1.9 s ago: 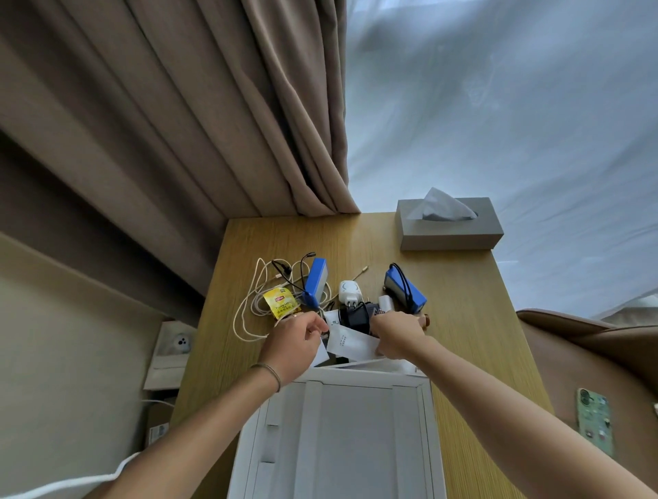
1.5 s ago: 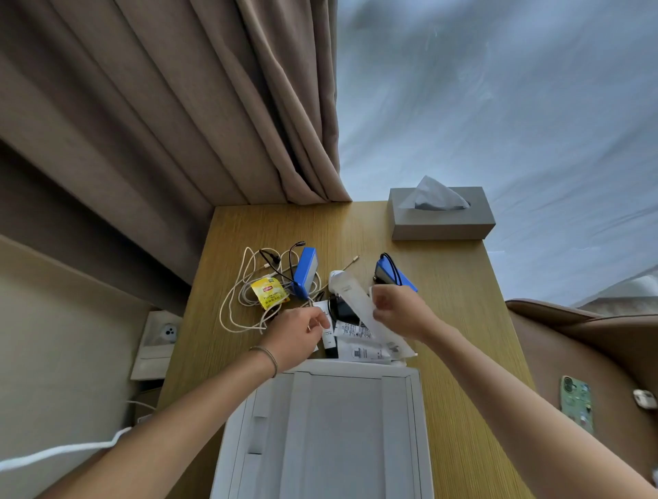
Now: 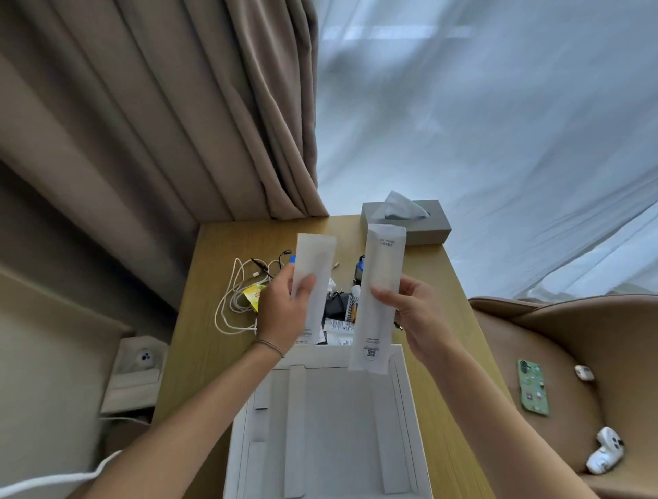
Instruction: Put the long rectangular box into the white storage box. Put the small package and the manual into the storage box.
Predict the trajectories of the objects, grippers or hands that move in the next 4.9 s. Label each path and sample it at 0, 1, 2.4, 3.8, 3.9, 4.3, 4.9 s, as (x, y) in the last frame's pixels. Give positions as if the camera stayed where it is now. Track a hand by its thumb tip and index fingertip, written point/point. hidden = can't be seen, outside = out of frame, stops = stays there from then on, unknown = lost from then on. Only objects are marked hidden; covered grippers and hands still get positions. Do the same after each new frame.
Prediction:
long white packet with QR code: (378, 298) (322, 429) stops
long white packet with printed text: (311, 288) (217, 397) (360, 409) stops
white sachet with QR code: hidden hidden hidden (342, 342) (343, 341) (349, 328) (352, 307)
left hand: (313, 273)/(309, 279) (227, 364)/(224, 352) (357, 414)/(352, 417) (298, 322)/(307, 321) (297, 323)/(305, 323) (285, 323)/(292, 322) (310, 351)/(296, 324)
right hand: (370, 291)/(369, 282) (315, 414)/(319, 405) (377, 371)/(374, 380) (351, 340)/(331, 326) (348, 344)/(343, 331) (340, 319)/(340, 312) (343, 302)/(342, 277)

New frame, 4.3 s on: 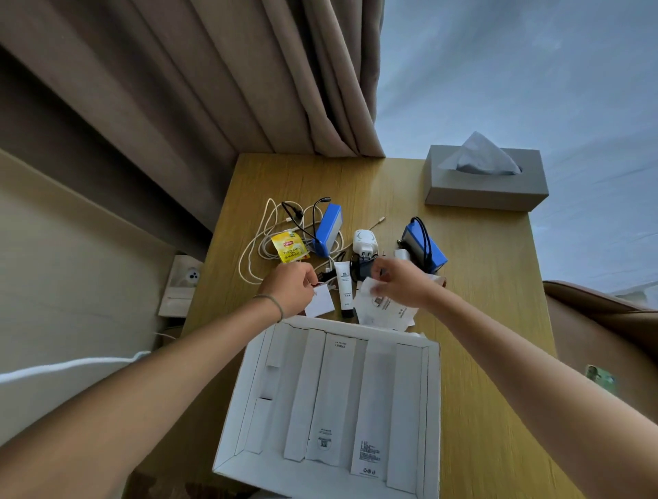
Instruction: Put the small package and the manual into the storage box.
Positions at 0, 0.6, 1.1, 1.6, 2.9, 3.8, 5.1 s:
white sachet with QR code: (380, 302) (386, 284) (376, 300) (364, 370) (349, 433) stops
flat white charger: (320, 300) (326, 301) (326, 288) (304, 266) (298, 336) (295, 344) hidden
snack packet with orange patch: (419, 278) (419, 278) (419, 278) (419, 278) (419, 278) (419, 278) (401, 278)
left hand: (307, 284)/(316, 285) (333, 317)/(323, 284) (338, 290)/(324, 276) (303, 257)/(303, 248) (282, 363)/(304, 332) (292, 376)/(289, 379) (354, 297)/(358, 295)
right hand: (372, 289)/(373, 283) (376, 278)/(382, 244) (368, 305)/(365, 285) (355, 374)/(361, 351) (357, 410)/(352, 389) (357, 412)/(348, 397) (421, 289)/(410, 269)

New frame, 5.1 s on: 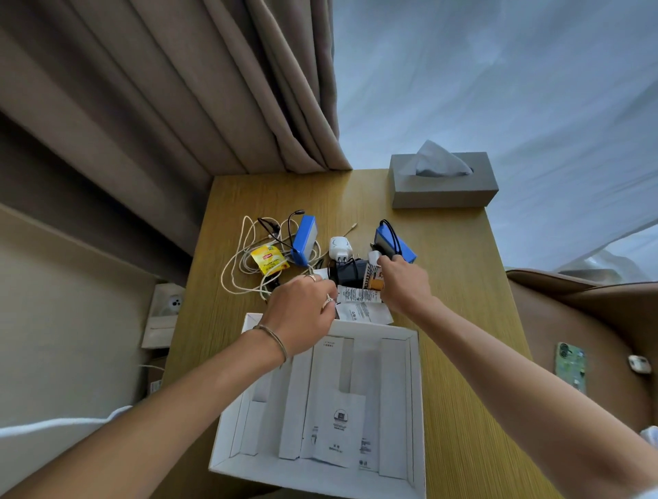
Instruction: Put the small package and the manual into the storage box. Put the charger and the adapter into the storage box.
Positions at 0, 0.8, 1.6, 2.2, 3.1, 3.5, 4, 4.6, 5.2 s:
snack packet with orange patch: (378, 279) (402, 272) (416, 282) (364, 359) (355, 366) (348, 373) (353, 370) stops
white tube with black cap: (359, 295) (373, 292) (380, 277) (328, 275) (280, 378) (279, 385) (277, 394) (275, 404) (275, 404)
white tube with black cap: (322, 275) (322, 275) (322, 275) (322, 275) (322, 275) (322, 275) (322, 275) (322, 275) (328, 301)
white sachet with printed text: (362, 312) (362, 312) (362, 312) (362, 312) (362, 312) (362, 312) (362, 312) (361, 312) (368, 297)
left hand: (332, 294)/(336, 293) (353, 283)/(363, 281) (375, 285)/(371, 275) (334, 282)/(326, 285) (278, 383)/(283, 356) (273, 393)/(281, 360) (298, 368)/(298, 368) (300, 300)/(307, 301) (318, 288)/(338, 286)
right hand: (395, 285)/(384, 267) (397, 270)/(402, 265) (411, 278)/(413, 273) (367, 356)/(363, 356) (358, 364)/(373, 376) (359, 363)/(368, 374) (360, 301)/(357, 306) (364, 304)/(356, 297) (372, 287)/(370, 286)

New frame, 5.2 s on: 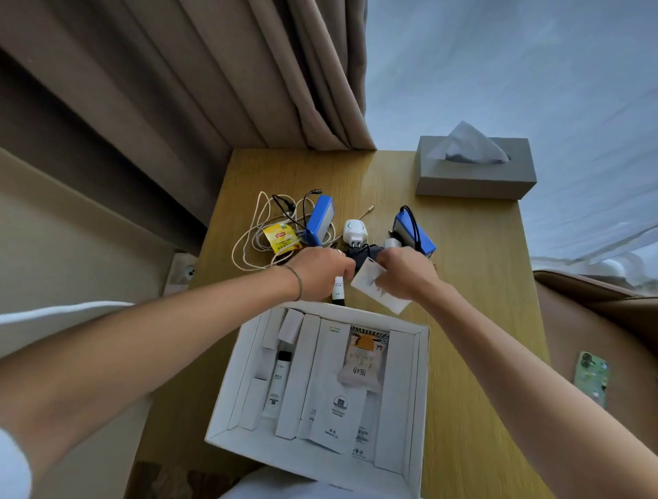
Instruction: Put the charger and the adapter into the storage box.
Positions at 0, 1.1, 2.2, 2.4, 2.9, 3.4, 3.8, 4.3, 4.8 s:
white tube with black cap: (338, 287) (337, 254) (274, 386) (271, 384) (274, 393) (274, 387) (273, 396) stops
white sachet with printed text: (380, 286) (364, 363) (358, 417) stops
left hand: (329, 273)/(350, 272) (328, 259)/(325, 250) (280, 369)/(289, 347) (278, 376)/(284, 355) (293, 390)/(289, 355) (280, 383)/(285, 366) (305, 352)/(314, 340) (326, 268)/(337, 259) (331, 247)/(340, 240)
right hand: (386, 276)/(384, 275) (360, 337)/(360, 328) (345, 394)/(332, 364) (342, 393)/(331, 368) (341, 386)/(331, 369) (335, 377)/(326, 363) (335, 334)/(323, 327) (387, 256)/(372, 248) (396, 255)/(393, 245)

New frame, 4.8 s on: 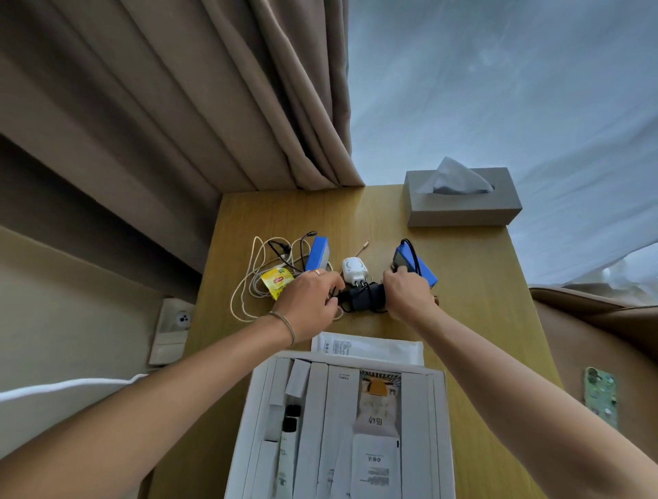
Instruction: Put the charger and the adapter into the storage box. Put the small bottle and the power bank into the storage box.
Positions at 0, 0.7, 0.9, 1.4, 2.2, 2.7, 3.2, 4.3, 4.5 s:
small white cube charger: hidden (402, 277) (407, 288) (392, 319) (343, 385) stops
rounded white plug adapter: (354, 270) (357, 263) (360, 265) (360, 255) (312, 312) (323, 440) (337, 467) (332, 458) (332, 458)
long white packet with printed text: (368, 349) (368, 349) (368, 349) (368, 349) (368, 349) (368, 349) (368, 349) (354, 344) (351, 346)
left hand: (334, 294)/(342, 285) (362, 266)/(350, 250) (373, 275)/(350, 259) (372, 270)/(355, 248) (330, 317)/(317, 303) (339, 436)/(324, 424) (355, 464)/(346, 447) (297, 315)/(302, 318) (288, 306)/(295, 309)
right hand: (398, 292)/(393, 281) (393, 286)/(402, 268) (396, 295)/(405, 277) (381, 332)/(391, 310) (337, 399)/(345, 372) (364, 401)/(349, 392) (369, 406)/(358, 401) (355, 343)/(353, 334) (356, 345)/(357, 340)

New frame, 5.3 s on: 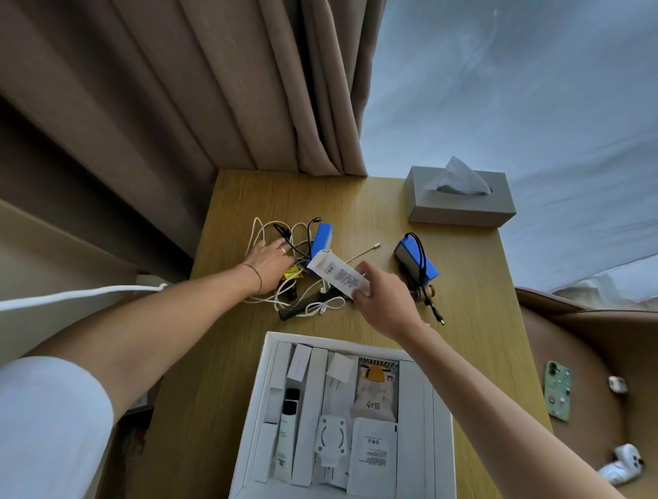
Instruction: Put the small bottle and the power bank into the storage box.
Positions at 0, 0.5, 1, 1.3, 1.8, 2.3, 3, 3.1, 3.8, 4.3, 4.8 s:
long white packet with printed text: (347, 278) (353, 272) (379, 334) (374, 413) (379, 422) stops
yellow tea bag: (291, 272) (280, 258) (289, 288) (300, 347) (320, 411) (342, 400) stops
small brown bottle: (423, 292) (423, 292) (423, 292) (423, 292) (423, 292) (423, 292) (423, 292) (423, 292) (408, 302) (393, 300) (374, 301)
left hand: (273, 270)/(293, 257) (261, 257)/(269, 260) (291, 289)/(289, 306) (306, 349)/(304, 347) (316, 402)/(323, 395) (339, 398)/(338, 381) (349, 393)/(350, 376) (356, 390)/(358, 377) (329, 304)/(334, 305) (269, 273)/(284, 271) (291, 277)/(282, 276)
right hand: (357, 287)/(356, 279) (346, 281)/(354, 273) (370, 322)/(362, 314) (366, 393)/(365, 378) (387, 403)/(387, 408) (394, 409)/(398, 425) (405, 358)/(402, 363) (415, 335)/(410, 339) (424, 302)/(419, 298) (385, 300)/(390, 291) (363, 289)/(371, 288)

